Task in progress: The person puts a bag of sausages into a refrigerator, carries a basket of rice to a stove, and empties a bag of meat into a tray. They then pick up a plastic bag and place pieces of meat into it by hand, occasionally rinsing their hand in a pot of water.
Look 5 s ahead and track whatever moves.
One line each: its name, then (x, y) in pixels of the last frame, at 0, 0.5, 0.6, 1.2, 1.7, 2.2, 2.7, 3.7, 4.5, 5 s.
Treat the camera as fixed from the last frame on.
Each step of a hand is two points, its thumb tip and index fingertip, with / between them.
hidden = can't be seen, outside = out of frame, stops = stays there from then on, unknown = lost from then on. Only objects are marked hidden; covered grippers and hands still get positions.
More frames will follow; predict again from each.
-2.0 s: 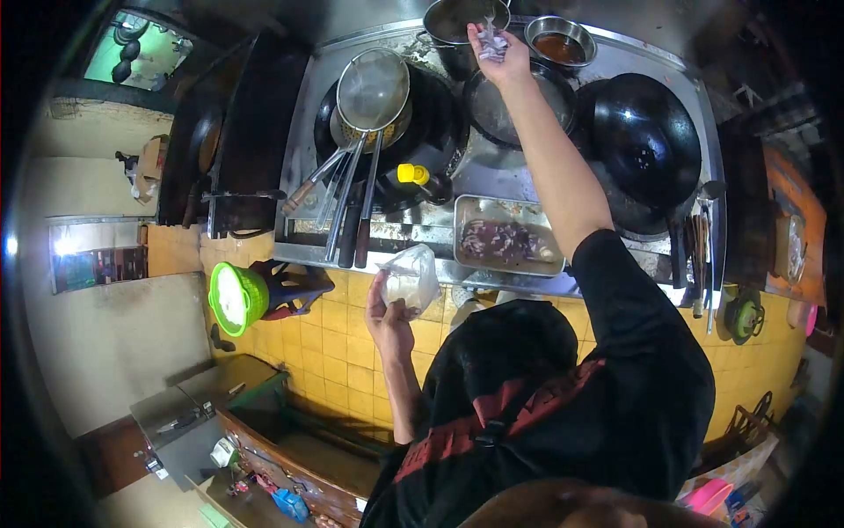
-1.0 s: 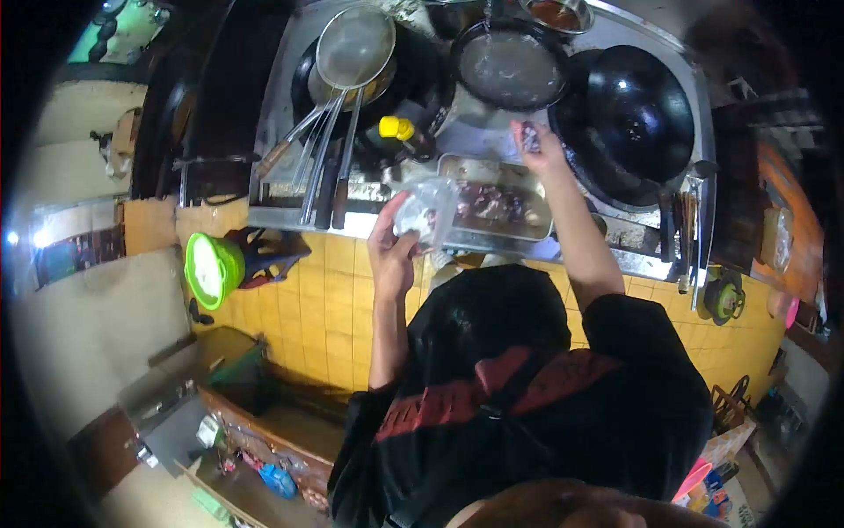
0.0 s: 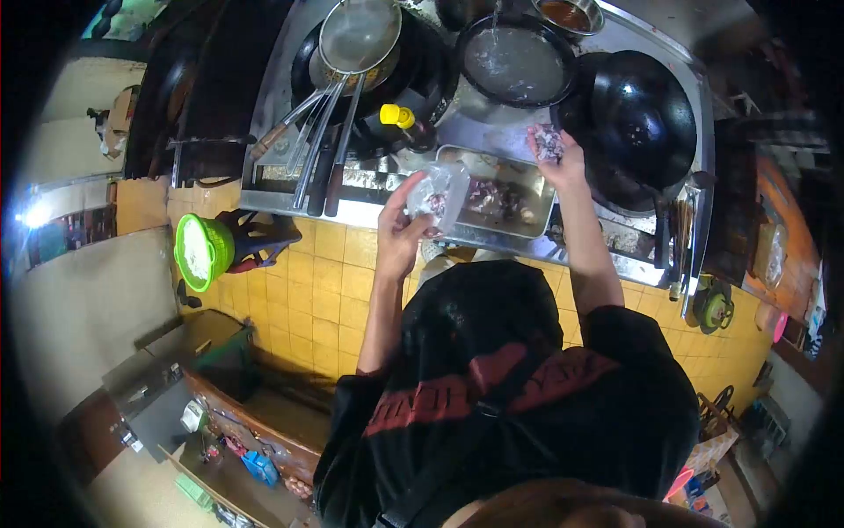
clear plastic bag: (437, 198) (454, 204) (446, 204) (370, 232) (364, 245) (362, 248) (367, 241) (367, 243) (359, 254) (359, 250)
handful of raw meat pieces: (547, 144) (467, 205) hidden hidden hidden hidden hidden hidden hidden hidden
handful of raw meat pieces: hidden hidden hidden hidden hidden (453, 190) (473, 185) (496, 106) (500, 5) (499, 9)
left hand: (431, 218)/(423, 171) (467, 222)/(462, 173) (463, 226)/(452, 179) (371, 252)/(345, 220) (357, 263)/(331, 237) (358, 264)/(335, 235) (360, 256)/(337, 227) (359, 258)/(337, 230) (351, 273)/(326, 247) (352, 269)/(328, 243)
right hand: (559, 131)/(542, 124) (477, 157)/(458, 185) (462, 162)/(444, 198) (504, 208)/(524, 190) (447, 199)/(463, 173) (447, 194)/(449, 186) (471, 175)/(468, 173) (497, 81)/(492, 77) outside outside

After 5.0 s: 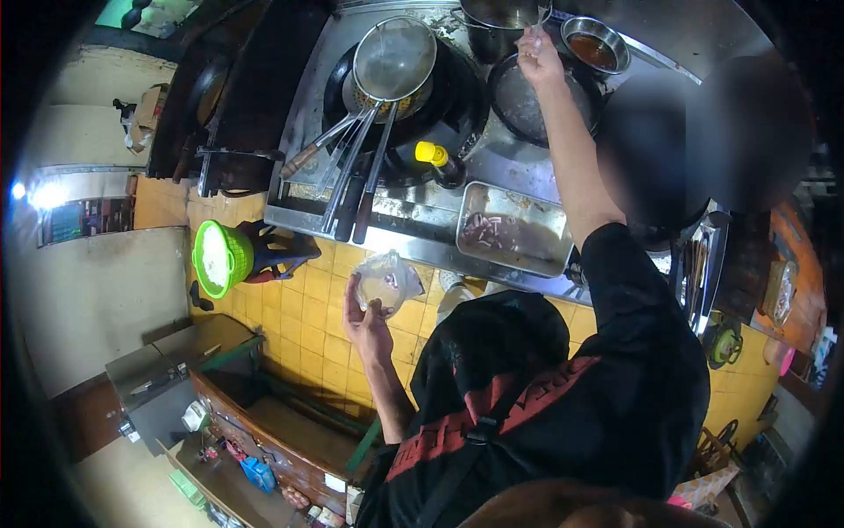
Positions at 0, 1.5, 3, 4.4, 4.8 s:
handful of raw meat pieces: (533, 48) (528, 45) (542, 47) (537, 68) (549, 123)
left hand: (379, 299)/(357, 272) (381, 299)/(360, 274) (382, 294)/(362, 269) (385, 293)/(367, 265) (391, 288)/(375, 258)
right hand: (540, 24)/(531, 25) (532, 27)/(524, 20) (550, 30)/(539, 23) (534, 40)/(527, 41) (539, 123)/(544, 123)

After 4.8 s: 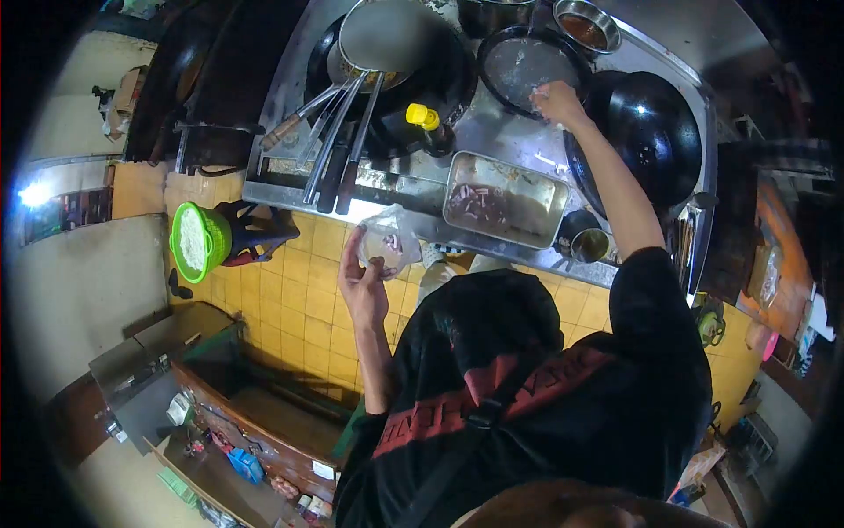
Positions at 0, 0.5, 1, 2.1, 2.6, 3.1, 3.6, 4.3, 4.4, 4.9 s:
clear plastic bag: (388, 242) (406, 226) (467, 201) (435, 206) (382, 230) (381, 239) (374, 247) (384, 239) (386, 237) (392, 237)
handful of raw meat pieces: (541, 95) (543, 143) (531, 187) hidden hidden hidden hidden hidden hidden hidden
handful of raw meat pieces: hidden hidden hidden (474, 201) (474, 201) (474, 201) (463, 199) (480, 198) (486, 196) (501, 188)
left hand: (379, 257)/(362, 226) (404, 246)/(392, 203) (468, 216)/(465, 169) (428, 225)/(408, 179) (383, 241)/(357, 207) (373, 256)/(349, 218) (367, 266)/(341, 231) (373, 258)/(349, 222) (375, 257)/(353, 219) (379, 257)/(358, 218)
right hand: (530, 94)/(535, 94) (539, 140)/(541, 137) (522, 161)/(515, 166) (524, 206)/(521, 199) (529, 211)/(530, 207) (482, 196)/(503, 187) (451, 197)/(458, 180) (474, 194)/(471, 193) (487, 184)/(482, 185) (500, 167)/(494, 170)

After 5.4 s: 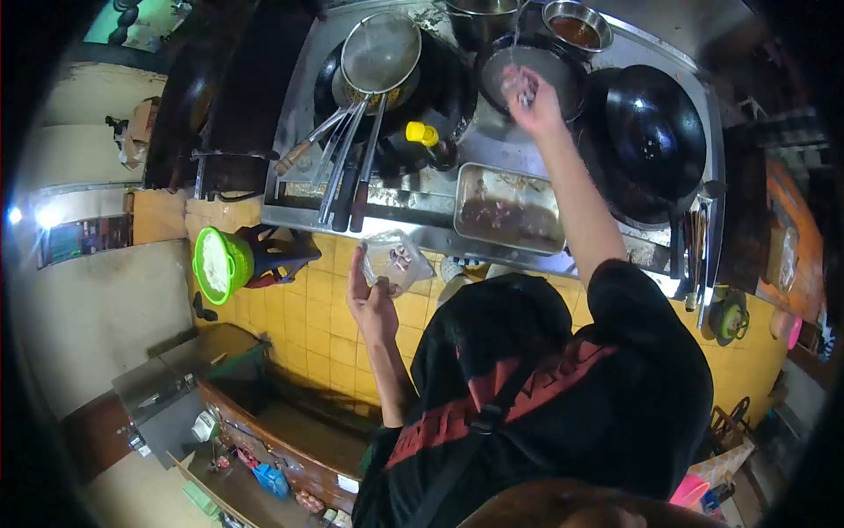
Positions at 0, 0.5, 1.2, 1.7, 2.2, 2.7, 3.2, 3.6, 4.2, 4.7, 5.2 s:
handful of raw meat pieces: (524, 91) (517, 25) (513, 34) (524, 27) (520, 21) (516, 22) (516, 12) (516, 11) (514, 11) (523, 18) (519, 22)
left hand: (386, 279)/(362, 245) (379, 290)/(353, 262) (382, 285)/(357, 255) (383, 289)/(357, 260) (383, 289)/(358, 261) (385, 284)/(360, 258) stops
right hand: (525, 66)/(516, 66) (523, 7)/(513, 4) (520, 14)/(508, 14) (529, 10)/(514, 4) (524, 4)/(516, 2) (500, 4)/(503, 7) (494, 3)/(498, 4) (494, 2)/outside outside (525, 2)/outside outside

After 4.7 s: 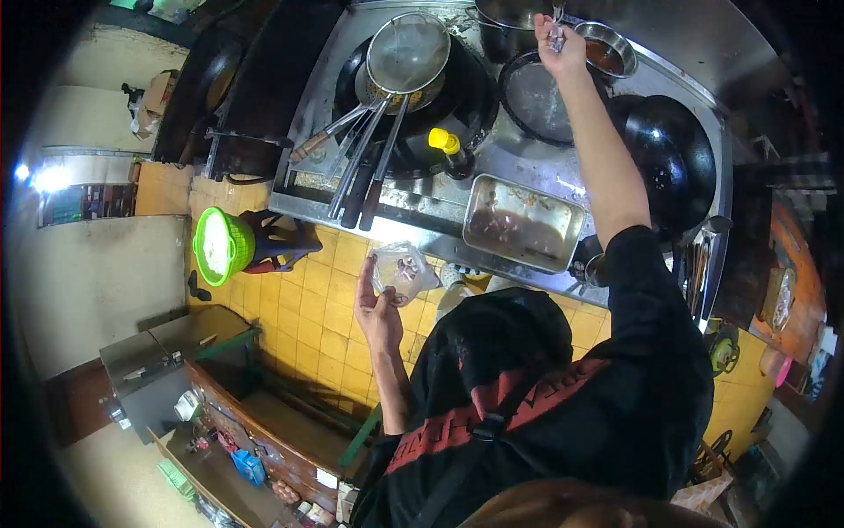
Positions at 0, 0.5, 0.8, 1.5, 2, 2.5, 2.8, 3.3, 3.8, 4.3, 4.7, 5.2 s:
clear plastic bag: (404, 272) (405, 271) (405, 270) (407, 270) (416, 269) (421, 266) (429, 259) (431, 246) (425, 251) (432, 245) (459, 242) (497, 240)
handful of raw meat pieces: (555, 38) (551, 42) (551, 35) (549, 40) (547, 35) (547, 33) (548, 36) (552, 38) (566, 62) (574, 196) (556, 238) (506, 228)
left hand: (394, 288)/(372, 255) (394, 286)/(373, 254) (396, 287)/(375, 254) (397, 286)/(375, 254) (402, 286)/(385, 252) (403, 282)/(393, 247) (409, 276)/(400, 237) (414, 265)/(399, 228) (410, 266)/(396, 228) (424, 259)/(411, 218) (457, 259)/(450, 210) (483, 251)/(478, 204)
right hand: (559, 21)/(546, 15) (554, 17)/(547, 16) (542, 13)/(540, 15) (556, 20)/(544, 17) (542, 16)/(544, 16) (560, 11)/(549, 17) (565, 20)/(553, 25) (567, 14)/(558, 16) (571, 42)/(560, 44) (579, 168)/(570, 162) (543, 224)/(543, 220) (518, 205)/(505, 211)

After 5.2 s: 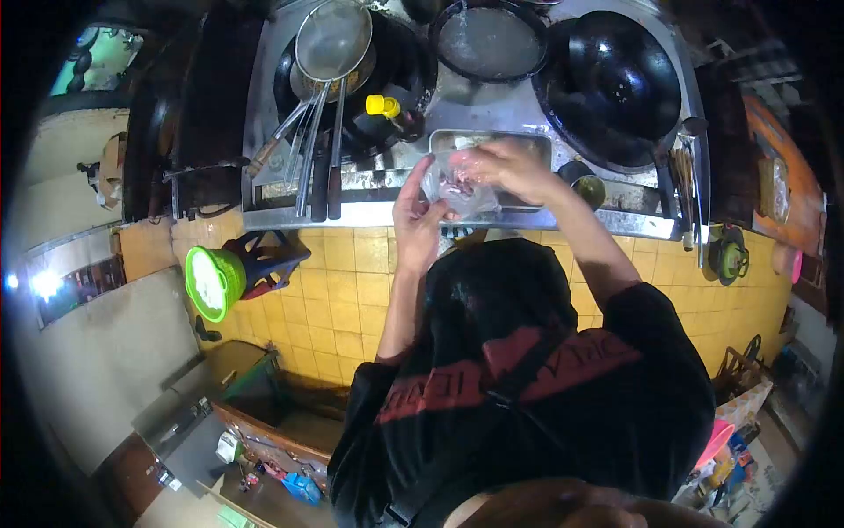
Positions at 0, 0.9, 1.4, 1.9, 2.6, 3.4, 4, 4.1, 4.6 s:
clear plastic bag: (459, 186) (378, 233) (375, 235) (379, 225) (378, 245) (376, 251) stops
handful of raw meat pieces: hidden hidden (455, 184) (483, 167) (459, 14) outside outside stops
left hand: (448, 201)/(430, 156) (365, 246)/(338, 217) (363, 247)/(338, 218) (366, 242)/(342, 211) (365, 267)/(337, 233) (363, 274)/(333, 245) stops
right hand: (470, 144)/(461, 156) (444, 181)/(454, 166) (450, 191)/(451, 185) (473, 161)/(474, 159) (459, 3)/outside outside outside outside outside

